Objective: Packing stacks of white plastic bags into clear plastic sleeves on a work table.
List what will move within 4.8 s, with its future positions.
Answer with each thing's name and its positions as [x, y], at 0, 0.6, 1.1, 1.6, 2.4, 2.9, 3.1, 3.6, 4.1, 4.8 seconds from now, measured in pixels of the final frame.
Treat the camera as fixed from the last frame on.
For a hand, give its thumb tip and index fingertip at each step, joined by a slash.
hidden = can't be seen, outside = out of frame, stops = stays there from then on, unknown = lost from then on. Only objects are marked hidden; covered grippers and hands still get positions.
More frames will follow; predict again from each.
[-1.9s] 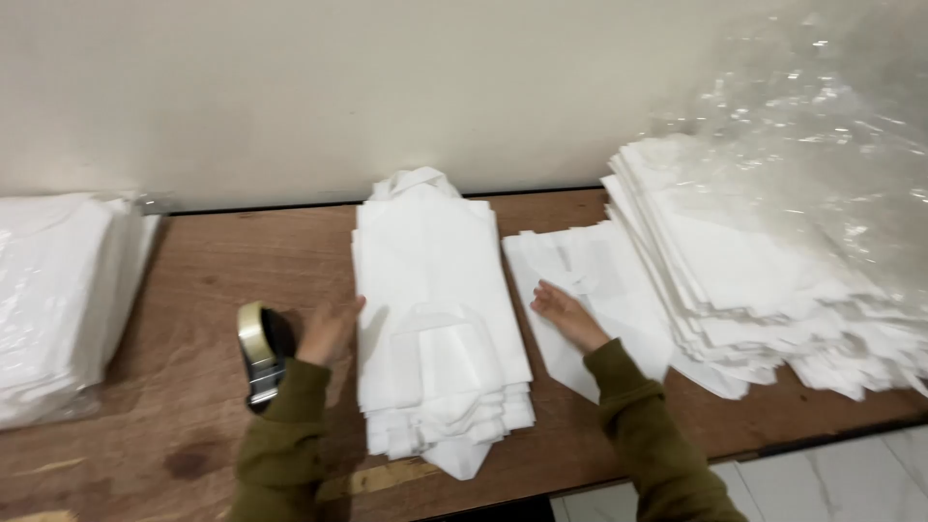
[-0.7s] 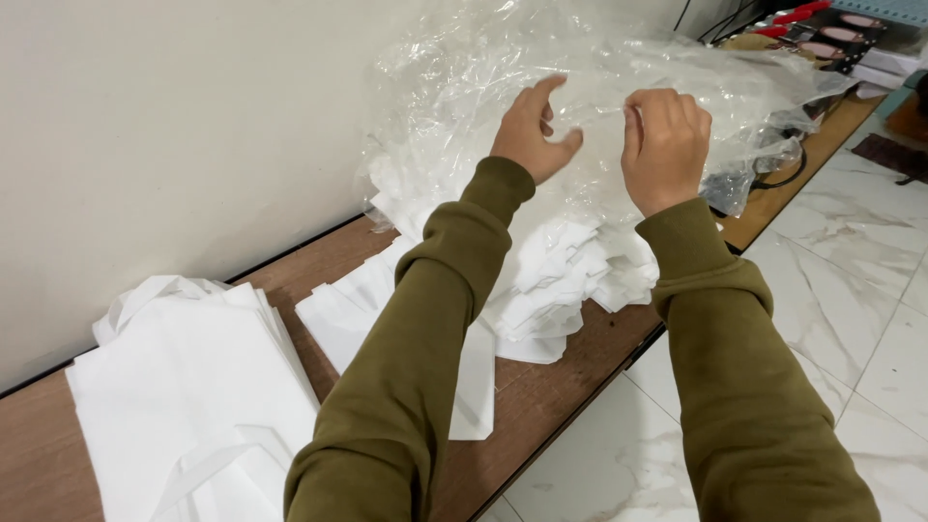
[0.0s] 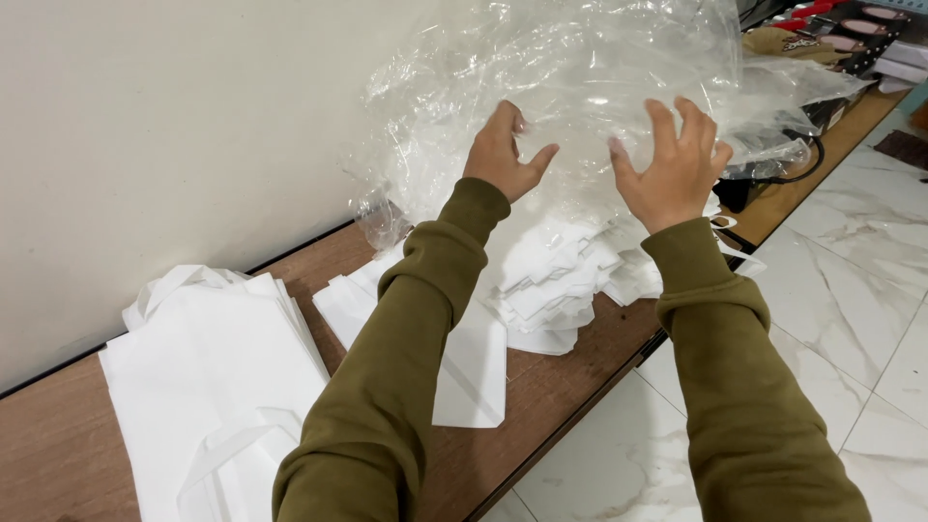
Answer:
clear plastic sleeve: [544, 109] [538, 115] [536, 119] [518, 122] [512, 146] [513, 169] [504, 171] [480, 195] [478, 217] [475, 232]
left hand: [546, 136]/[520, 138] [518, 126]/[522, 118] [512, 134]/[524, 121] [497, 118]/[505, 110] [494, 184]/[499, 187] [460, 199]/[470, 195] [442, 191]/[450, 179] [459, 231]/[444, 221] [629, 218]/[637, 131] [595, 196]/[604, 191]
right hand: [617, 139]/[647, 110] [555, 181]/[552, 179] [523, 149]/[547, 126] [548, 158]/[553, 169] [572, 121]/[600, 82] [555, 169]/[563, 146] [557, 160]/[569, 136] [637, 249]/[622, 257] [637, 174]/[640, 149] [638, 176]/[640, 173]

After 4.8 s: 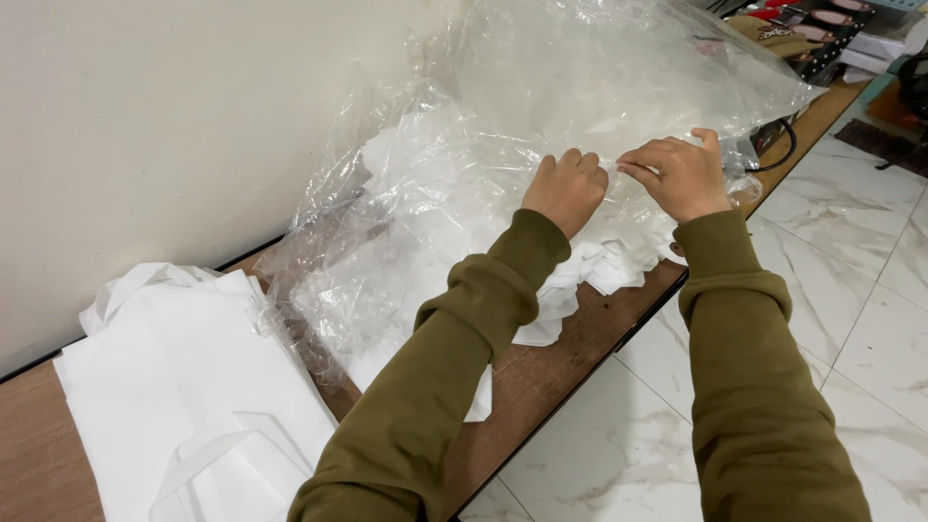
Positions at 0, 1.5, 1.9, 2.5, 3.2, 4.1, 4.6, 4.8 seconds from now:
clear plastic sleeve: [457, 225] outside [82, 445] [92, 508] outside outside [6, 392] [44, 406]
clear plastic sleeve: hidden [303, 404] [280, 405] [274, 391] [281, 384] [315, 394] [361, 338] [378, 323]
left hand: [578, 187]/[587, 182] outside [228, 434]/[175, 398] [138, 412]/[131, 389] [78, 458]/[69, 411] [135, 450]/[118, 445] [163, 502]/[111, 496] outside/[110, 518]
right hand: [621, 167]/[623, 164] [324, 315]/[286, 284] [233, 349]/[200, 353] [195, 510]/[246, 377] [246, 460]/[249, 441] [350, 434]/[370, 448] [423, 342]/[409, 315] [420, 323]/[416, 288]

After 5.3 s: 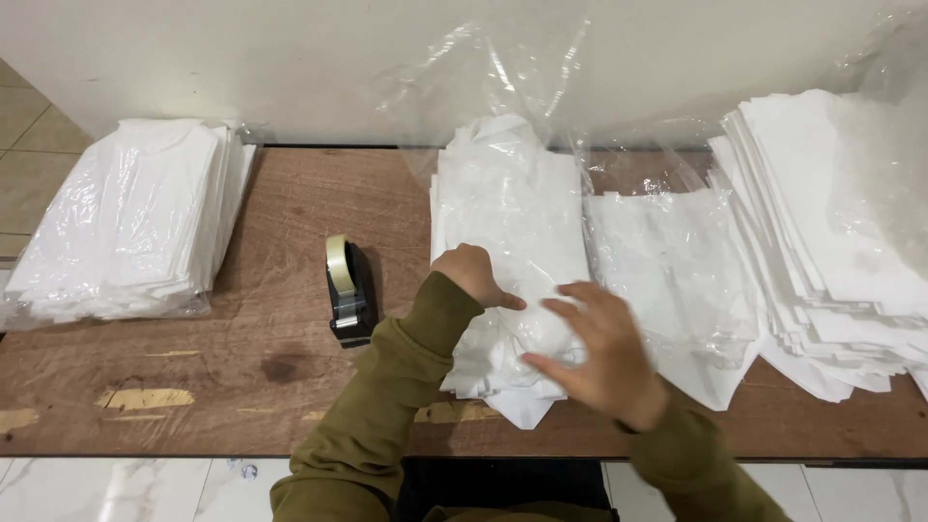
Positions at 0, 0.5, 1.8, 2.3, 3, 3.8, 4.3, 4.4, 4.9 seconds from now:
clear plastic sleeve: [500, 196] [527, 202] [516, 199] [502, 200] [512, 206] [517, 215] stops
left hand: [521, 305]/[479, 292] [487, 338]/[494, 283] [478, 303]/[490, 295] [491, 319]/[485, 302] [490, 313]/[497, 307] [493, 311]/[499, 306] [494, 303]/[497, 297] [492, 301]/[496, 296] [496, 293]/[499, 288]
right hand: [532, 346]/[555, 298] [557, 314]/[551, 308] [546, 312]/[560, 294] [566, 312]/[557, 303] [512, 324]/[513, 327] [513, 330]/[517, 331] [515, 329]/[521, 327] [514, 330]/[520, 333] [523, 335]/[518, 330]

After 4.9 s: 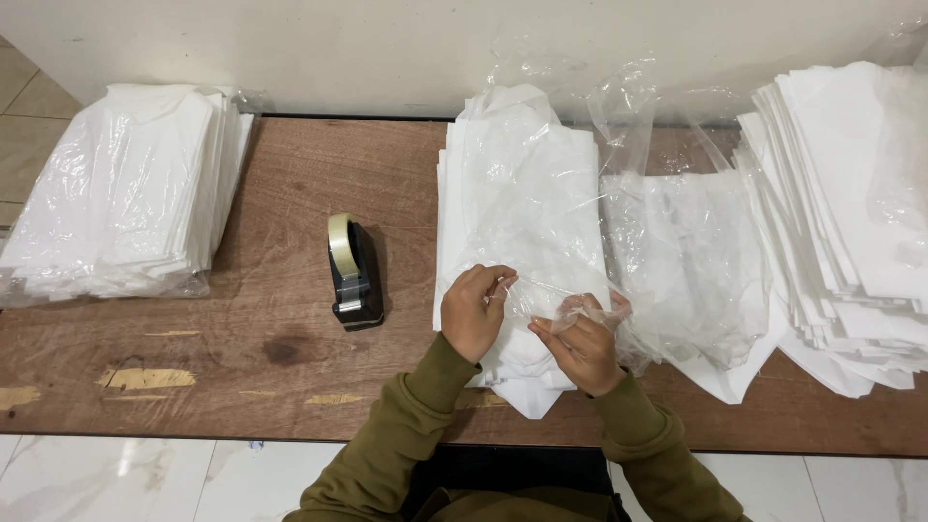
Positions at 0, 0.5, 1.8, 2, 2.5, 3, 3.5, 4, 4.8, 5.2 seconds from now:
left hand: [507, 281]/[510, 276] [531, 313]/[548, 306] [517, 306]/[531, 292] [519, 305]/[533, 291] [528, 312]/[531, 302] [529, 309]/[529, 311] [521, 303]/[521, 308] [519, 308]/[521, 313] [524, 314]/[522, 320] [522, 318]/[521, 327]
right hand: [534, 327]/[529, 323] [538, 326]/[544, 327] [528, 335]/[527, 337] [532, 337]/[531, 336] [535, 330]/[536, 332] [531, 347]/[536, 354] [538, 337]/[543, 333] [530, 337]/[535, 337] [533, 348]/[541, 349] [531, 342]/[538, 354]

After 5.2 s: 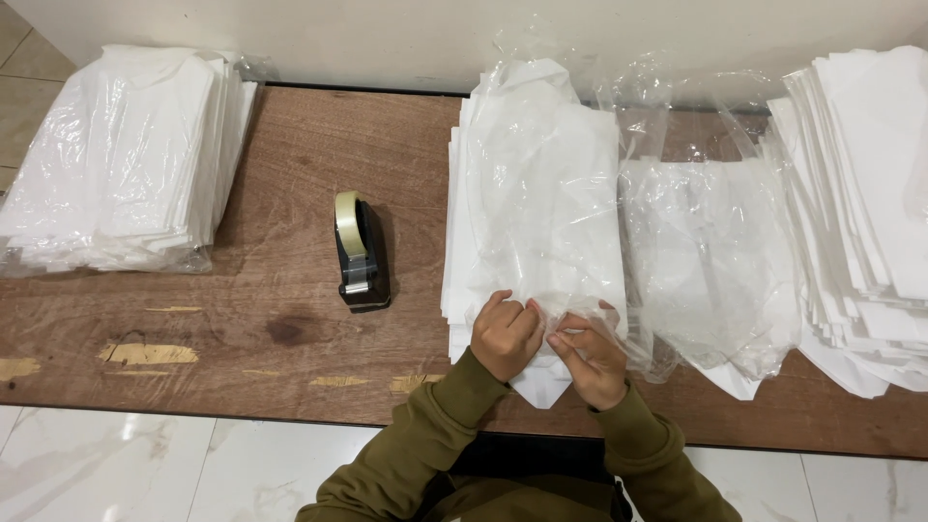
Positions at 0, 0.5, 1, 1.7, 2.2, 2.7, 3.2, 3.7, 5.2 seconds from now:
clear plastic sleeve: [551, 197] [557, 203] [562, 207] [568, 210] [574, 213] [571, 211] [564, 210] [566, 210] [588, 217]
left hand: [536, 308]/[535, 317] [557, 324]/[565, 324] [547, 307]/[549, 315] [549, 311]/[542, 322] [557, 317]/[549, 322] [548, 307]/[542, 324] [541, 319]/[545, 314] [536, 334]/[535, 336] [532, 346]/[530, 347]
right hand: [548, 334]/[555, 347] [557, 347]/[568, 347] [552, 338]/[557, 333] [557, 331]/[559, 333] [562, 337]/[562, 340] [553, 340]/[556, 333] [558, 332]/[555, 351] [553, 320]/[551, 314] [547, 324]/[545, 317]

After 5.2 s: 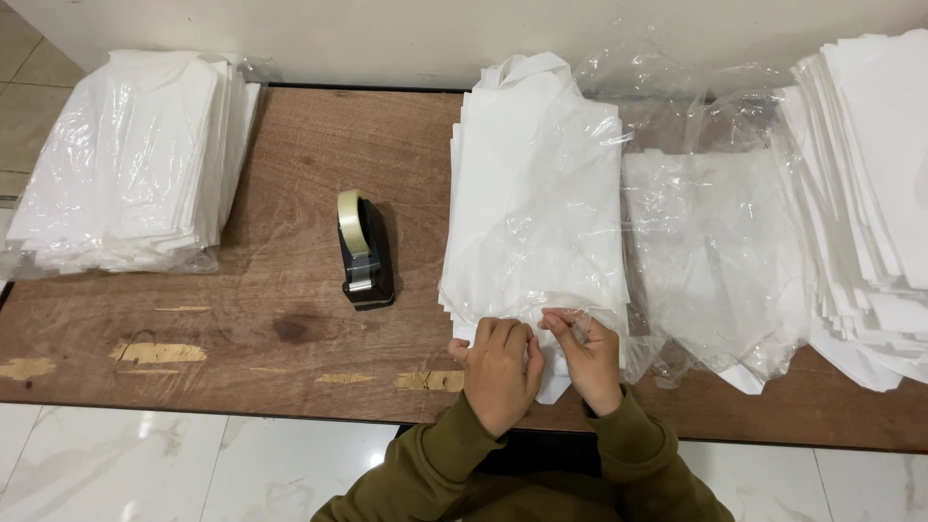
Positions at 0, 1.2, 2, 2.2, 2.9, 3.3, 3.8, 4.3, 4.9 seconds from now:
clear plastic sleeve: [587, 210] [545, 193] [556, 195] [558, 196] [553, 202] [549, 208] [547, 214] [551, 201] [560, 199]
left hand: [532, 341]/[531, 341] [471, 315]/[496, 278] [524, 348]/[507, 305] [506, 341]/[508, 271] [505, 324]/[500, 336] [494, 309]/[500, 320] [485, 293]/[494, 291] [464, 311]/[492, 316] [435, 303]/[515, 250]
right hand: [548, 319]/[546, 312] [553, 300]/[554, 281] [505, 336]/[507, 317] [508, 334]/[511, 326] [517, 339]/[521, 326] [525, 348]/[534, 359] [541, 360]/[540, 377] [601, 291]/[609, 228] [561, 296]/[565, 224]

